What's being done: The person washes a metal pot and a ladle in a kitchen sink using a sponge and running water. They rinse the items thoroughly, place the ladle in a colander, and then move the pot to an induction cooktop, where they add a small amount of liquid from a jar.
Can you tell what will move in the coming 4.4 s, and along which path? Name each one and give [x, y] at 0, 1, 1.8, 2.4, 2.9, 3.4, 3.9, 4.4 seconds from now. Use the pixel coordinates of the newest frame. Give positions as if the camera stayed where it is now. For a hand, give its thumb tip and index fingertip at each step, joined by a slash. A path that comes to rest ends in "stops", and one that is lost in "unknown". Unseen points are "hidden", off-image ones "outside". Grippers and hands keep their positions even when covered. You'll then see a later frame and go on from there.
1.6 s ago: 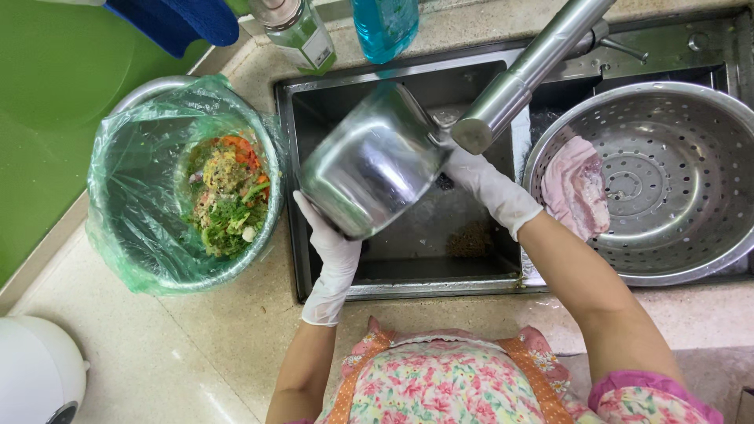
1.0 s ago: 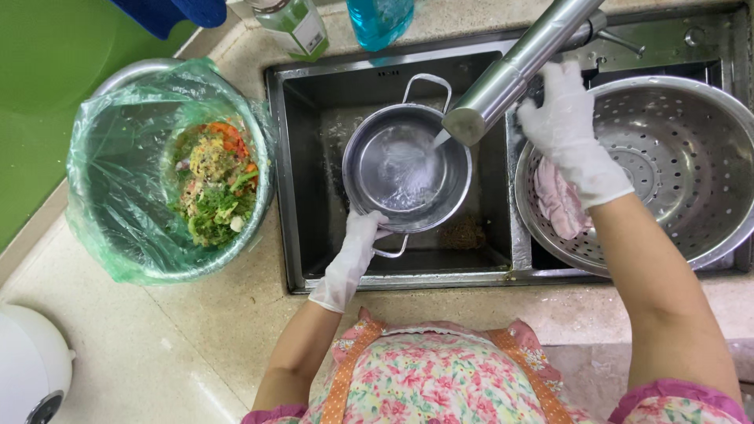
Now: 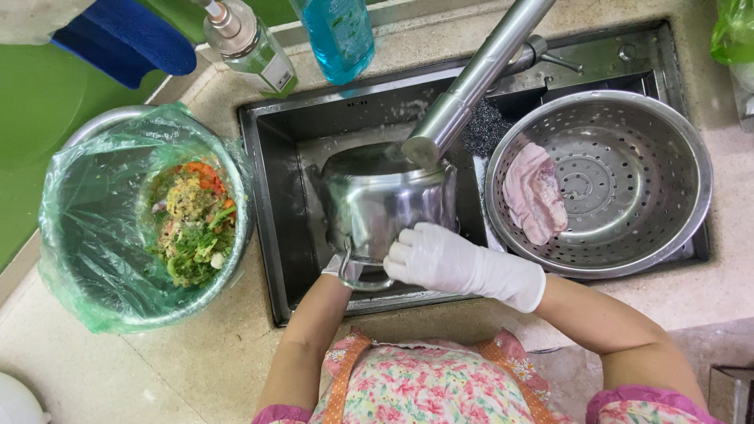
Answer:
steel pot with two handles: [386, 206] [361, 190] [373, 213] [405, 192] [405, 200] [410, 205] [397, 204] [385, 186]
piece of raw pork: [534, 193] [534, 193] [532, 211] [369, 213] [390, 207] [398, 212] [383, 207] [379, 199]
left hand: [391, 198]/[385, 186] [334, 228]/[323, 230] [325, 244]/[325, 239] [363, 231]/[362, 232] [362, 234]/[362, 235] [366, 238]/[366, 237] [356, 237]/[355, 236] [349, 226]/[347, 228]
right hand: [405, 267]/[396, 263] [514, 126]/[514, 118] [543, 185]/[517, 157] [396, 201]/[388, 170] [423, 198]/[421, 190] [427, 210]/[422, 178] [417, 214]/[404, 202] [438, 148]/[444, 138]

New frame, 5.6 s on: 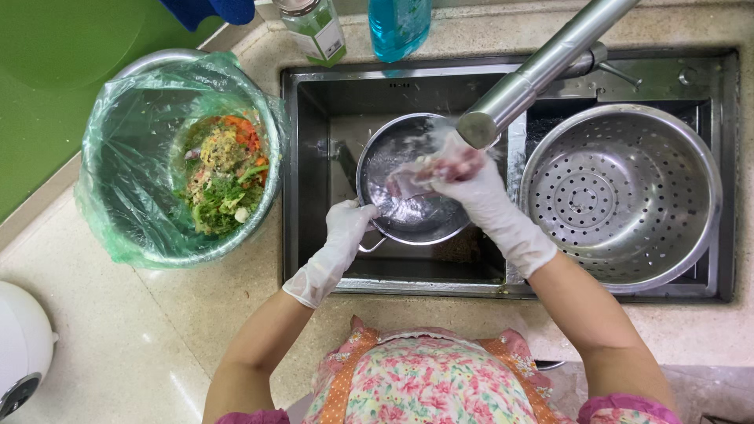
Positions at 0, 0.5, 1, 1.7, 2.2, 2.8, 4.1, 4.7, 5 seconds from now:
steel pot with two handles: [418, 179] [382, 161] [360, 177] [415, 177] [423, 179] [416, 182] [428, 189] [424, 184] [420, 183]
piece of raw pork: [434, 168] [614, 197] [564, 200] stops
left hand: [376, 210]/[378, 207] [343, 203]/[339, 194] [305, 223]/[302, 235] [382, 211]/[379, 214] [393, 212]/[389, 213] [388, 213]/[384, 214] [386, 224]/[386, 222] [397, 229]/[403, 232] [393, 224]/[394, 227]
right hand: [432, 184]/[439, 146] [595, 204]/[610, 173] [603, 118]/[637, 89] [640, 87]/[632, 78] [640, 92]/[631, 77] [641, 89]/[634, 78] [483, 128]/[475, 132] [547, 102]/[562, 85] [605, 113]/[641, 82]

